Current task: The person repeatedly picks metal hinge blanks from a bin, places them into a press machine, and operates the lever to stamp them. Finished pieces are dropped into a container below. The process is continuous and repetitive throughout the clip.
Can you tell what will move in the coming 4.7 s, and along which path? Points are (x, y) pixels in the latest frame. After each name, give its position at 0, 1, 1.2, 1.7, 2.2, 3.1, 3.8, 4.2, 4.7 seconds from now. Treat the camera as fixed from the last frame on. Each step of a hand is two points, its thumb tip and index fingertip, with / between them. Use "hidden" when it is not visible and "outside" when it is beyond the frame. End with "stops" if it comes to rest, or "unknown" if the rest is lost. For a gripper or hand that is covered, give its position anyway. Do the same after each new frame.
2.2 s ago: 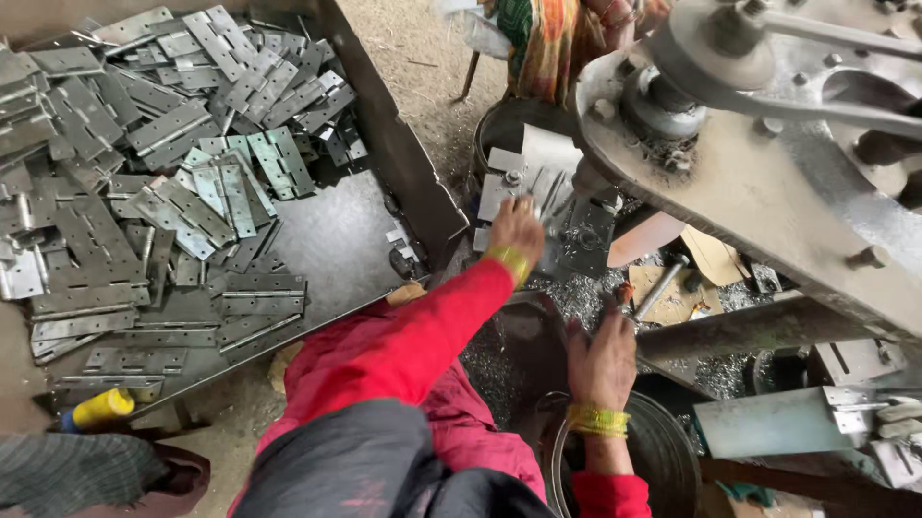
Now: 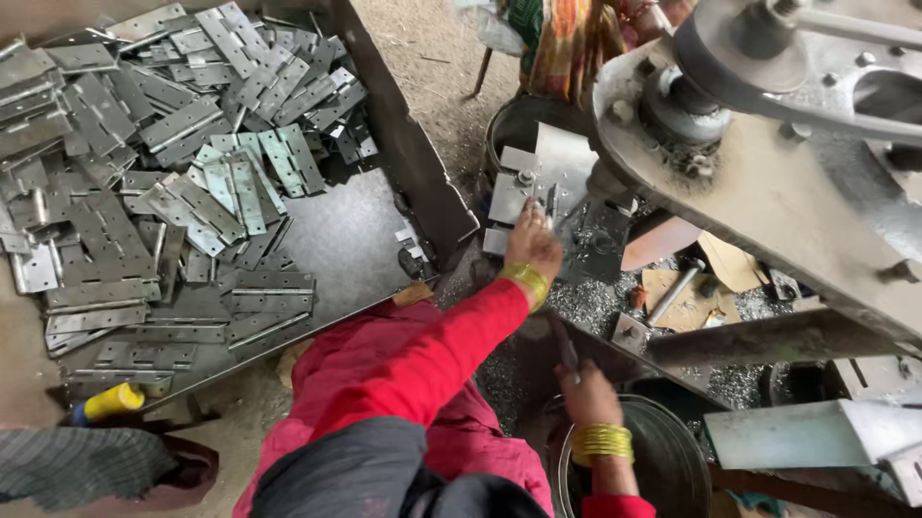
press lever handle: (566, 350) (570, 352) (577, 345) (596, 320) (571, 314) (557, 359) (566, 354) stops
steel hinge: (550, 209) (548, 185) (560, 173) (560, 173) (560, 173) (560, 173) (560, 173) (560, 173) hidden
steel hinge: (271, 292) (271, 292) (271, 292) (299, 280) (327, 282) (548, 226) (551, 221) (553, 203) (557, 185)
left hand: (530, 208)/(534, 199) (560, 224)/(560, 210) (407, 271)/(408, 256) (307, 283)/(297, 248) (345, 290)/(339, 268) (543, 257)/(533, 251) (518, 213)/(542, 210) (525, 197)/(542, 197) (524, 172)/(536, 168)
right hand: (556, 367)/(576, 374) (559, 374)/(578, 372) (598, 339)/(621, 314) (470, 309)/(474, 293) (587, 322)/(611, 325) (552, 374)/(571, 370) (556, 367)/(573, 377) stops

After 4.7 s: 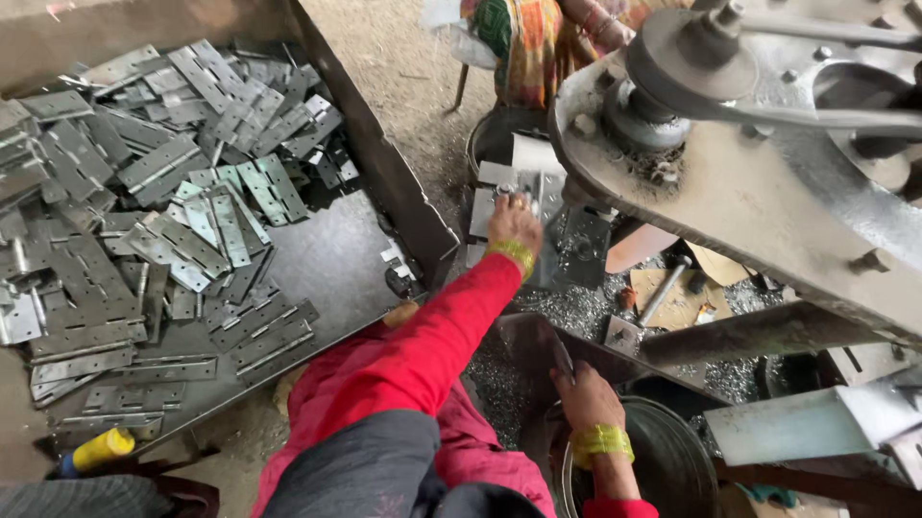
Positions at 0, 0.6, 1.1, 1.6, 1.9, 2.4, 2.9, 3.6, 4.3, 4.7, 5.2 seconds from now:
press lever handle: (562, 357) (542, 375) (566, 347) (571, 350) (565, 346) (564, 347) (558, 330) (550, 369) (561, 347) (556, 362) (562, 356)
steel hinge: hidden hidden (529, 247) (550, 242) (540, 252) (532, 243) (530, 246) (531, 239) (531, 231) (530, 221) (539, 202)
left hand: (504, 183)/(515, 179) (527, 214)/(523, 207) (516, 283)/(522, 264) (585, 270)/(584, 256) (522, 285)/(548, 265) (545, 288)/(532, 260) (528, 269)/(523, 241) (520, 273)/(515, 252) (512, 239)/(526, 228) (503, 220)/(512, 216) (506, 198)/(517, 184)
right hand: (550, 381)/(567, 388) (536, 388)/(553, 391) (573, 327)/(605, 315) (593, 325)/(610, 317) (589, 324)/(606, 322) (586, 327)/(603, 322) (565, 328)/(588, 321) (542, 380)/(563, 376) (554, 371)/(575, 374) (551, 381)/(571, 384) (556, 376)/(575, 376)

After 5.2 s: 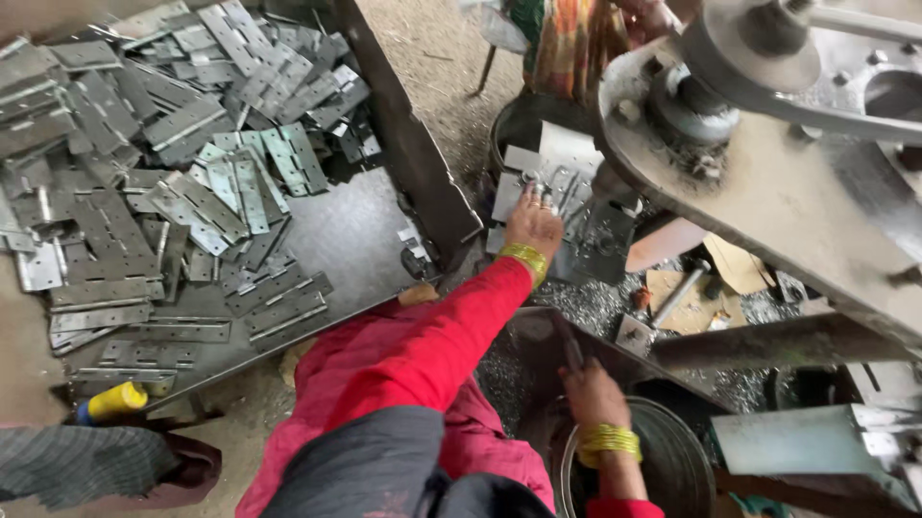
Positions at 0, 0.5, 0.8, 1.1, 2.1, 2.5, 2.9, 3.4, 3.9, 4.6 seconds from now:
press lever handle: (571, 350) (567, 355) (584, 345) (594, 333) (579, 296) (571, 330) (558, 362) (561, 361) (571, 354) (558, 366)
steel hinge: (565, 191) (563, 175) (563, 172) (563, 172) (563, 172) (563, 172) (563, 172) (563, 172) (563, 172) hidden
steel hinge: (287, 309) (287, 309) (287, 309) (299, 288) (550, 251) (554, 236) (551, 226) (549, 210) (562, 192) (573, 185)
left hand: (529, 186)/(541, 173) (556, 219)/(548, 214) (431, 278)/(423, 254) (289, 274)/(281, 261) (531, 238)/(528, 222) (547, 266)/(542, 243) (542, 265)/(539, 242) (535, 212)/(550, 207) (527, 193)/(534, 184) (540, 193)/(531, 193)
right hand: (564, 368)/(582, 370) (556, 380)/(569, 384) (598, 342)/(619, 332) (612, 331)/(629, 330) (574, 296)/(605, 283) (570, 351)/(589, 337) (550, 382)/(566, 386) (560, 375)/(578, 379) (563, 374)/(583, 373) (551, 382)/(570, 382)

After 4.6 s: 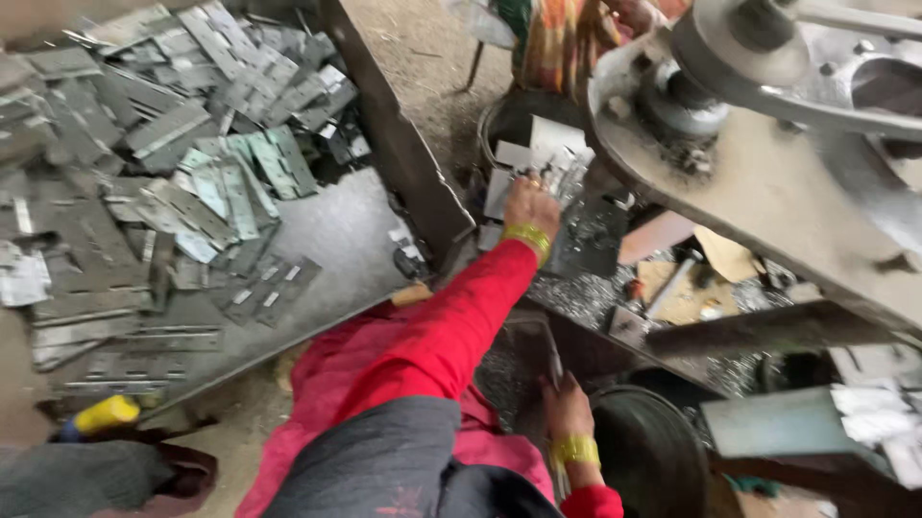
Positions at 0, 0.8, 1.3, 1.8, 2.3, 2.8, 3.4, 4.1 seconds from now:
press lever handle: (553, 360) (588, 340) (572, 319) (572, 334) (568, 337) (560, 354) (558, 355) (583, 307)
steel hinge: hidden (560, 238) (547, 229) (544, 212) (551, 193) (553, 173) (563, 175) (558, 181)
left hand: (530, 188)/(520, 189) (585, 244)/(583, 230) (548, 251)/(544, 241) (536, 236)/(540, 231) (524, 196)/(540, 194) (539, 200)/(530, 194) (538, 218)/(530, 214) (511, 261)/(515, 245)
right hand: (547, 376)/(565, 375) (609, 307)/(636, 295) (578, 326)/(603, 317) (565, 359)/(586, 362) (560, 365)/(581, 366) (556, 368)/(577, 369) (547, 377)/(568, 376) (590, 321)/(623, 311)

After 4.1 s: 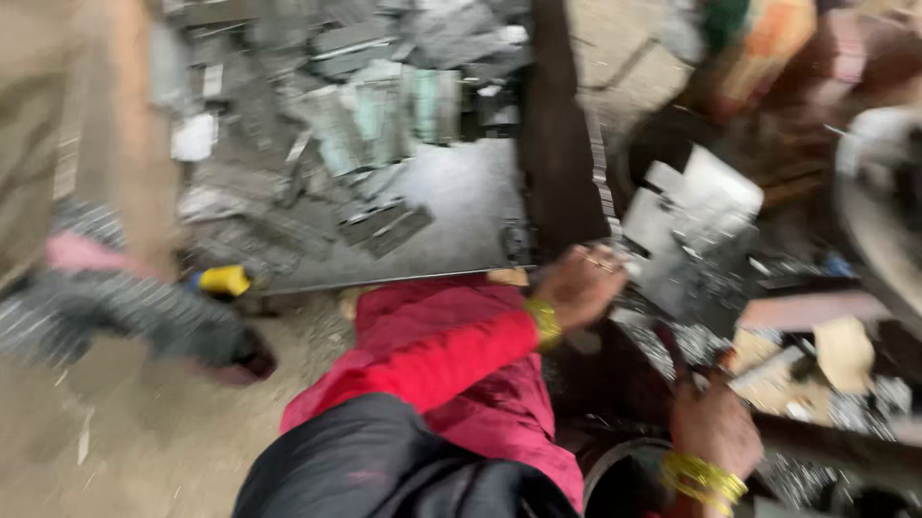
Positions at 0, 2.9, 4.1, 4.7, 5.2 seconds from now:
press lever handle: (674, 357) (677, 351) (651, 383) (614, 388) (610, 389)
steel hinge: hidden (301, 233) (661, 277) (670, 265) (677, 234)
left hand: (620, 284)/(631, 270) (312, 214)/(311, 211) (660, 327)/(665, 302) (640, 300)/(636, 297) (646, 249)/(651, 247)
right hand: (678, 374)/(716, 378) (673, 345)/(693, 335) (648, 398)/(669, 382) (606, 399)/(627, 400) (608, 398)/(623, 409)

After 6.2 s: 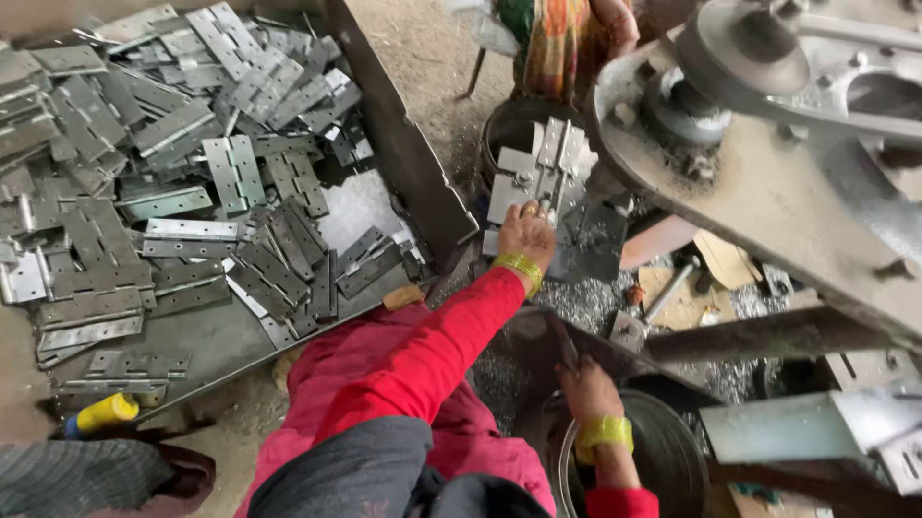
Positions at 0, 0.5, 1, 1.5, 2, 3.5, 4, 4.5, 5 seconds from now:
press lever handle: (565, 345) (557, 356) (552, 363) (573, 342) (573, 343) (563, 351) (574, 343) (565, 347) (572, 351)
steel hinge: hidden hidden hidden (545, 255) (551, 240) (548, 230) (550, 197) (553, 180) (554, 187)
left hand: (513, 205)/(525, 197) (548, 216)/(541, 227) (546, 208)/(543, 212) (530, 294)/(538, 280) (548, 280)/(546, 269) (526, 226)/(534, 214) (520, 205)/(532, 202) (559, 203)/(550, 201) (486, 248)/(490, 229)
right hand: (548, 378)/(562, 380) (557, 375)/(576, 377) (543, 384)/(568, 377) (581, 325)/(630, 302) (586, 329)/(611, 319) (555, 372)/(572, 376) (560, 369)/(578, 370) (558, 372)/(577, 375) (577, 362)/(600, 357)

